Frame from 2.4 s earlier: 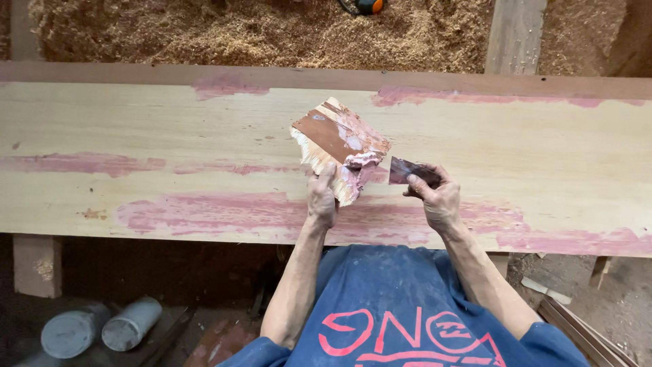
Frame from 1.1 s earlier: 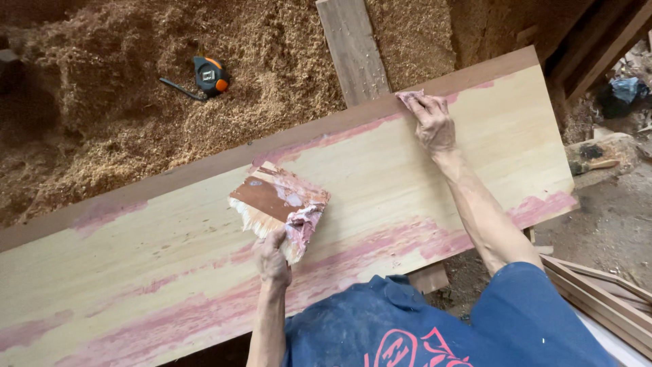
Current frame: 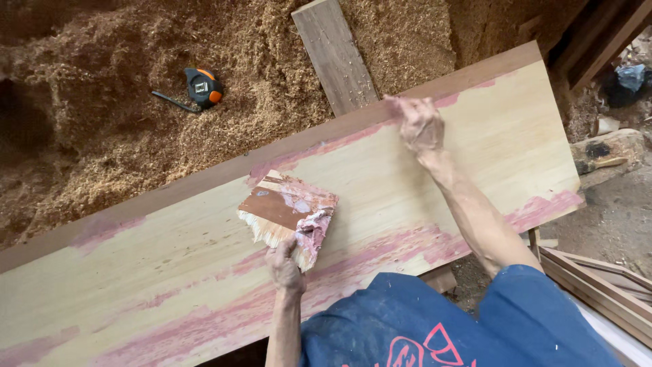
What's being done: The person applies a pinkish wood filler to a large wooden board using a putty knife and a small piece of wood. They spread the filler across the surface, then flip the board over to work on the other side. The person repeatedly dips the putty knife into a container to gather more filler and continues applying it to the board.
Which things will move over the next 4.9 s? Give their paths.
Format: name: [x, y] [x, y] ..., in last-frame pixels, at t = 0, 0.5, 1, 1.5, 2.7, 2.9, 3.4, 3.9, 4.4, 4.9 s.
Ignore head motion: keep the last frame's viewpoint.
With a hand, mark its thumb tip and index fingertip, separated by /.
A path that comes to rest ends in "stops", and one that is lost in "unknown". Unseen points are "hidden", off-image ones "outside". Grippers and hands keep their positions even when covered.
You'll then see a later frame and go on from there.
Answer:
small wooden palette with pink filler: [289, 214] [277, 223] [273, 235] [241, 260] [145, 298] [146, 300] [138, 255] [208, 237] [291, 198] [318, 182]
putty knife: [399, 105] [409, 99] [382, 122] [291, 155] [235, 195] [325, 153] [226, 206] [381, 118] [383, 117] [466, 87]
left hand: [289, 239]/[294, 231] [282, 247]/[291, 240] [279, 255]/[288, 246] [251, 277]/[259, 265] [155, 320]/[160, 306] [155, 323]/[164, 311] [150, 280]/[160, 269] [219, 260]/[227, 250] [305, 221]/[305, 212] [328, 207]/[328, 198]
right hand: [401, 104]/[393, 99] [416, 104]/[405, 95] [382, 125]/[377, 117] [302, 163]/[290, 157] [240, 198]/[232, 192] [314, 151]/[314, 152] [231, 218]/[224, 203] [391, 130]/[380, 113] [393, 124]/[377, 114] [469, 96]/[457, 88]

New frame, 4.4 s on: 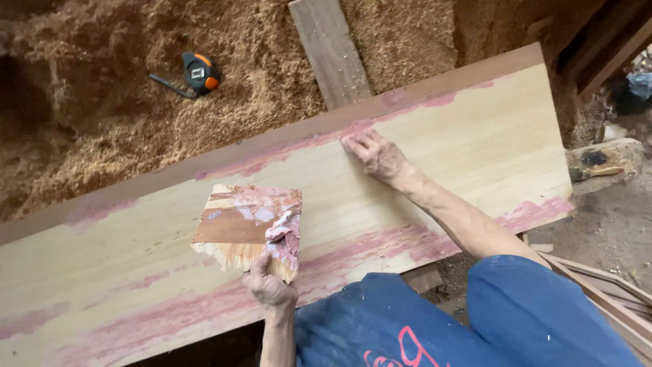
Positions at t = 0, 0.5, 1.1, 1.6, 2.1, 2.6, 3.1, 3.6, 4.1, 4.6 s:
small wooden palette with pink filler: [250, 228] [280, 210] [223, 262] [140, 332] [58, 362] [101, 331] [100, 328] [77, 342] outside outside
putty knife: [352, 142] [438, 114] [388, 97] [223, 189] [167, 230] [168, 229] [256, 188] [180, 239] [137, 294] outside
left hand: [263, 253]/[264, 243] [288, 237]/[291, 226] [233, 281]/[238, 268] [153, 350]/[159, 336] outside [113, 351]/[125, 340] [112, 353]/[123, 342] [93, 365]/[101, 349] outside outside
right hand: [362, 149]/[346, 138] [442, 123]/[429, 114] [386, 107]/[389, 98] [225, 196]/[225, 184] [181, 237]/[164, 227] [181, 236]/[167, 225] [251, 187]/[262, 186] [179, 239]/[189, 237] [128, 298]/[141, 290] [130, 362]/[133, 366]

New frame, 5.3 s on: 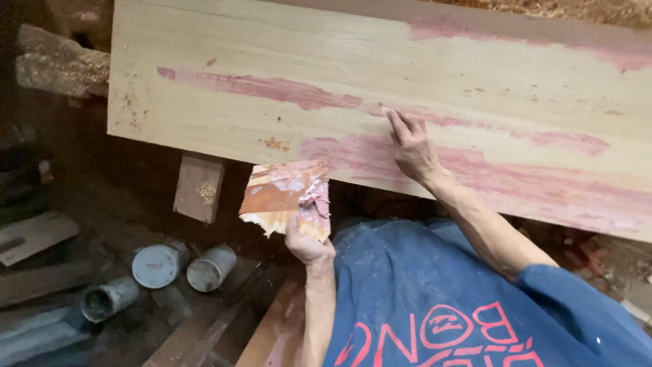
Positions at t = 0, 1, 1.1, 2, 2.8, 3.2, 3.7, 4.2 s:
small wooden palette with pink filler: [287, 198] [226, 183] [226, 183] [160, 185] [86, 151] [91, 155] [86, 157] [96, 157]
putty knife: [388, 114] [345, 103] [342, 102] [228, 116] [102, 168] [168, 118] [182, 99] [169, 102]
left hand: [288, 217]/[294, 207] [229, 202]/[234, 189] [231, 200]/[236, 190] [165, 200]/[172, 188] [87, 173]/[107, 161] [96, 172]/[121, 171] [85, 174]/[103, 166] [96, 172]/[113, 165]
right hand: [396, 134]/[391, 111] [342, 120]/[334, 100] [341, 119]/[333, 97] [231, 131]/[224, 113] [122, 176]/[95, 167] [180, 129]/[167, 115] [193, 113]/[180, 96] [182, 115]/[163, 96]

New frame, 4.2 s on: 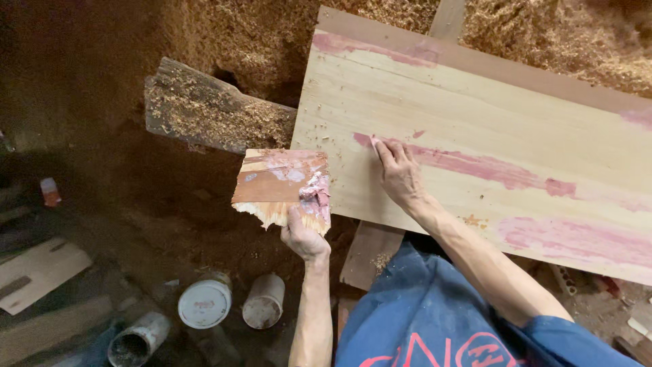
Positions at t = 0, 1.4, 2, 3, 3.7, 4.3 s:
small wooden palette with pink filler: [283, 188] [327, 159] [325, 156] [307, 167] [363, 186] [592, 265]
putty knife: [378, 147] [391, 80] [370, 66] [418, 88] [458, 121] [577, 236]
left hand: [290, 207]/[293, 197] [325, 186]/[335, 175] [335, 182]/[338, 169] [314, 180]/[323, 164] [324, 203]/[334, 187] [502, 230]/[509, 226]
right hand: [386, 161]/[377, 141] [403, 94]/[393, 73] [385, 85]/[375, 65] [429, 89]/[412, 88] [465, 130]/[459, 116] [591, 236]/[577, 226]

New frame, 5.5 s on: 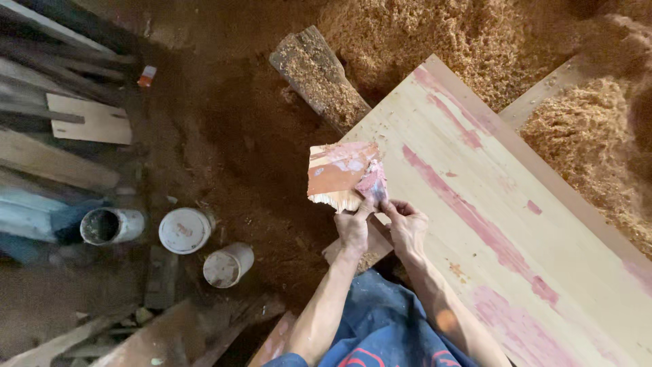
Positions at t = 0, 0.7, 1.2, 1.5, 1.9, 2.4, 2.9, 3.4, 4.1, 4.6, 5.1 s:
small wooden palette with pink filler: [344, 175] [313, 69] [276, 49] [250, 39] stops
putty knife: [374, 188] [335, 70] [315, 47] hidden hidden hidden hidden hidden hidden hidden hidden
large wooden board: [540, 260] [540, 260] [540, 260] [540, 260] [560, 314] [576, 343] outside [651, 317] [563, 352] [517, 340] [512, 361]
left hand: [369, 198]/[368, 195] [329, 77]/[313, 90] [304, 74]/[301, 91] [396, 216]/[392, 206] [469, 344]/[514, 349] [517, 364]/outside outside outside outside outside/[640, 334] outside
right hand: [388, 203]/[388, 203] [406, 198]/[410, 195] [414, 201]/[417, 198] [484, 283]/[486, 285] outside outside outside outside outside outside outside

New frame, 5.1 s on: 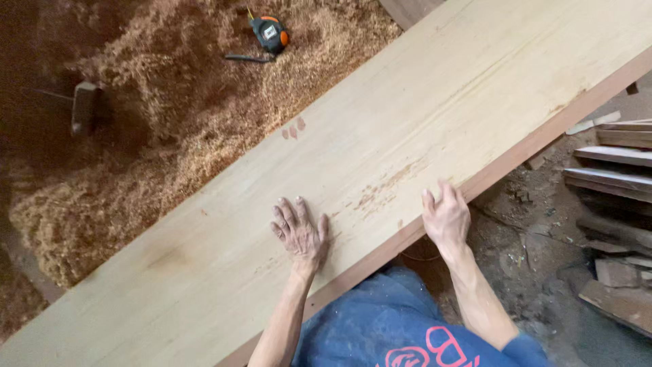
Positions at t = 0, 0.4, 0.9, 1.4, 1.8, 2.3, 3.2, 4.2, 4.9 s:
large wooden board: [326, 194] [325, 186] [327, 187] [318, 181] [288, 195] [208, 199] stops
left hand: [324, 216]/[298, 196] [347, 214]/[321, 194] [346, 221]/[318, 205] [342, 244]/[323, 232] [290, 358]/[282, 355] outside outside outside outside
right hand: [425, 193]/[440, 181] [412, 177]/[437, 150] [470, 182]/[496, 171] [372, 236]/[384, 205] [330, 325]/[314, 302] outside outside outside outside

